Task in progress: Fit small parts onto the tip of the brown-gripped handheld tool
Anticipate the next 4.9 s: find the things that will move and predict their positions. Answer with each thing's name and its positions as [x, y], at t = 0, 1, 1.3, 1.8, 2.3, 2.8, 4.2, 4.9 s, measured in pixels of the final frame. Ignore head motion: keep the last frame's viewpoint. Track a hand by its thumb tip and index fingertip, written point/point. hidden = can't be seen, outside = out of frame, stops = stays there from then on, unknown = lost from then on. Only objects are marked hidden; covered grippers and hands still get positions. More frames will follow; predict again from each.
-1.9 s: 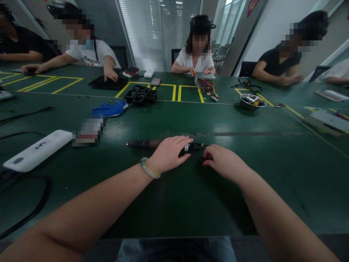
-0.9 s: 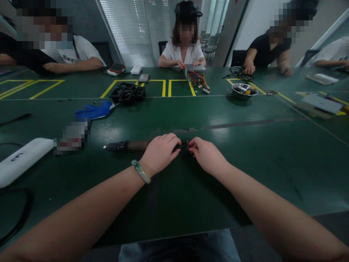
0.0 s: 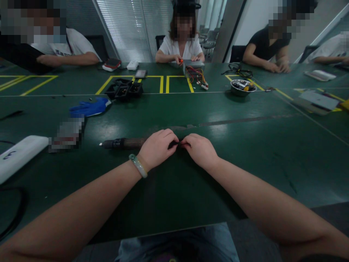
left hand: [177, 145]/[178, 143] [178, 146]/[176, 145] [179, 145]/[178, 144] [178, 145]/[179, 144] [178, 145]/[176, 142] [177, 156]/[181, 157] [178, 170]/[180, 174] [175, 142]/[178, 125]

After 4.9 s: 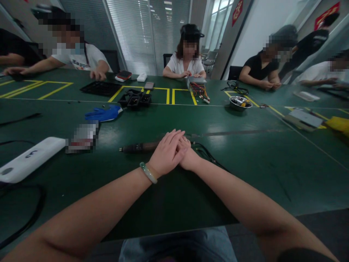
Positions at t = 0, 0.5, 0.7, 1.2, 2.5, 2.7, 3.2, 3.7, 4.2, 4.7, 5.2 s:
left hand: [186, 148]/[188, 134] [180, 152]/[182, 141] [182, 155]/[181, 144] [184, 154]/[181, 146] [183, 153]/[184, 150] [184, 153]/[184, 150] [184, 153]/[184, 151] [184, 153]/[184, 151] [186, 154]/[185, 151] [183, 153]/[184, 149] [182, 153]/[184, 150]
right hand: [171, 150]/[169, 137] [200, 151]/[204, 151] [199, 142]/[201, 144] [197, 141]/[199, 144] [190, 152]/[192, 151] [190, 153]/[192, 151] [191, 152]/[193, 151] [190, 151]/[192, 150] [189, 153]/[191, 152] [190, 154]/[192, 152] [193, 154]/[195, 153]

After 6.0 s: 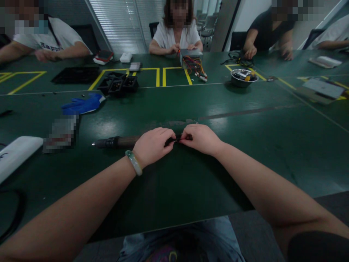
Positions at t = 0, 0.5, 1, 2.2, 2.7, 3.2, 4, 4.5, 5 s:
brown-gripped corded electric screwdriver: [136, 141] [136, 141] [135, 142] [136, 141] [135, 142] [135, 141] [170, 132] [204, 128] [283, 120]
left hand: [173, 143]/[175, 139] [174, 144]/[175, 139] [175, 142]/[174, 139] [174, 142]/[174, 138] [174, 142]/[172, 138] [174, 142]/[173, 138] [178, 164]/[182, 163] [179, 165]/[187, 163] [179, 168]/[189, 162]
right hand: [182, 142]/[184, 140] [180, 140]/[183, 139] [181, 138]/[184, 138] [181, 140]/[183, 139] [180, 142]/[183, 140] [180, 141]/[183, 141] [211, 130]/[214, 130] unknown

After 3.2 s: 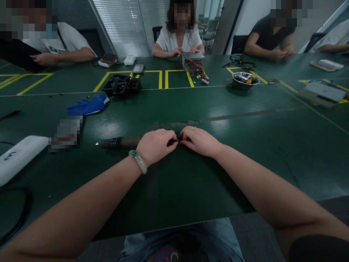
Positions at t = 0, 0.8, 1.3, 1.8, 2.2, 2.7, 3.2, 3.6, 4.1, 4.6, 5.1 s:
brown-gripped corded electric screwdriver: [139, 142] [172, 133] [206, 130] [283, 122] [276, 117] [187, 118] [138, 145] [142, 145] [145, 144] [144, 153] [138, 157]
left hand: [176, 143]/[175, 140] [181, 165]/[184, 164] [182, 166]/[189, 164] [182, 168]/[191, 163] [184, 185]/[199, 159] [188, 176]/[200, 146] [173, 139]/[177, 120] [176, 142]/[177, 129] [180, 145]/[178, 130] [181, 151]/[182, 140] [181, 151]/[179, 144]
right hand: [182, 143]/[185, 142] [213, 132]/[216, 132] unknown

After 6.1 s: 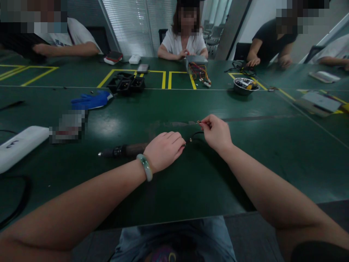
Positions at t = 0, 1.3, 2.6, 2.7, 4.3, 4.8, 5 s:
brown-gripped corded electric screwdriver: [142, 149] [141, 144] [142, 144] [142, 144] [274, 129] stops
left hand: [183, 147]/[183, 145] [181, 146]/[185, 144] [182, 145]/[183, 144] [182, 145]/[183, 143] [187, 183]/[189, 181] stops
right hand: [201, 125]/[200, 126] [189, 145]/[188, 146] [188, 143]/[182, 136] [188, 142]/[182, 139] [313, 149]/[316, 147] [269, 127]/[287, 122] [278, 136]/[310, 128]

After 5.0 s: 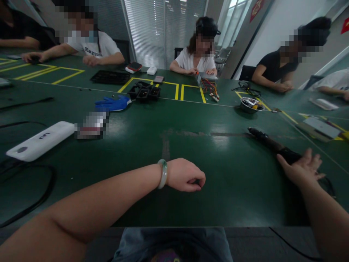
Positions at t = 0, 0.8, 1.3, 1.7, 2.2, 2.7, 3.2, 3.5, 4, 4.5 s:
brown-gripped corded electric screwdriver: [276, 146] [228, 135] [167, 140] [159, 153] [157, 149] stops
left hand: [198, 190]/[201, 187] [200, 187]/[201, 184] [186, 149]/[196, 131] [186, 153]/[201, 137] [195, 155]/[195, 144] [194, 154]/[194, 149] stops
right hand: [282, 154]/[312, 150] [233, 141]/[237, 135] [184, 152]/[183, 137] [181, 160]/[179, 146] [214, 168]/[216, 169] [215, 132]/[213, 133] [201, 156]/[203, 155] [201, 154]/[203, 153] stops

